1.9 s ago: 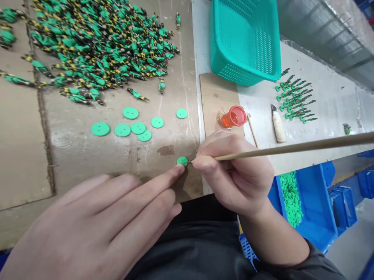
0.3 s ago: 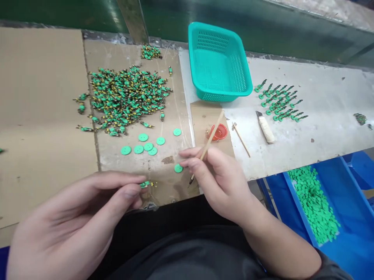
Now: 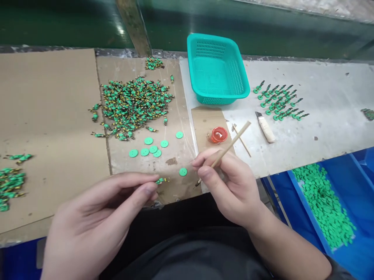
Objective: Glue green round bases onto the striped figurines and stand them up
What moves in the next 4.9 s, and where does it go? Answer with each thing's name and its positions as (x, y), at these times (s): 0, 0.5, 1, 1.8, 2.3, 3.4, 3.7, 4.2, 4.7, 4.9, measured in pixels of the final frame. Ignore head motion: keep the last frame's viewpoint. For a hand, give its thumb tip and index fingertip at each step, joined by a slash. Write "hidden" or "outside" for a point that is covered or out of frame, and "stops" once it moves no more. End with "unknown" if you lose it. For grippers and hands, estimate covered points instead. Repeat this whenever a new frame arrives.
wooden glue applicator with needle tip: (225, 152) (246, 151) (273, 133) (320, 151) (203, 140) (170, 144) (157, 156) (196, 136) (188, 146) (185, 150)
green striped figurine: (161, 181) (176, 173) (178, 173) (184, 172) (183, 171) hidden hidden hidden hidden hidden
left hand: (151, 185)/(145, 179) (167, 178)/(169, 172) (168, 178)/(173, 173) (180, 181)/(183, 177) (178, 177)/(183, 171) (168, 179)/(166, 176) (168, 178)/(161, 180) (175, 176)/(174, 173) (176, 175)/(174, 173) (178, 174)/(174, 174)
right hand: (196, 171)/(202, 183) (215, 168)/(215, 175) (249, 157)/(250, 136) (295, 151)/(285, 149) (196, 154)/(206, 164) (186, 160)/(177, 165) (183, 162)/(172, 172) (200, 156)/(189, 160) unknown

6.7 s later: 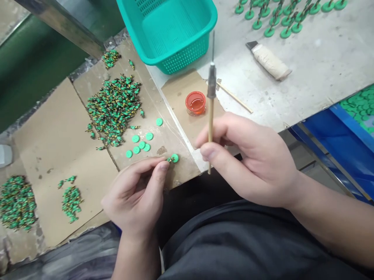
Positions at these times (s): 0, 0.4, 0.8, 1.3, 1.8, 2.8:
wooden glue applicator with needle tip: (211, 118) (200, 179) (208, 236) outside outside (218, 279)
green round base: (175, 159) (179, 207) outside hidden outside outside
green striped figurine: (169, 160) (170, 208) outside outside outside outside
left hand: (163, 163)/(163, 162) (155, 211)/(154, 217) (150, 275)/outside unknown
right hand: (202, 147)/(206, 160) (179, 222)/(177, 199) outside/(169, 272) unknown

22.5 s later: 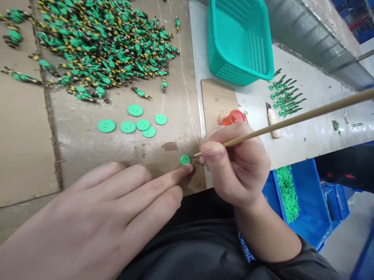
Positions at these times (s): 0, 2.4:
wooden glue applicator with needle tip: (283, 124) (342, 120)
right hand: (199, 154)/(200, 157) (273, 126)/(253, 133)

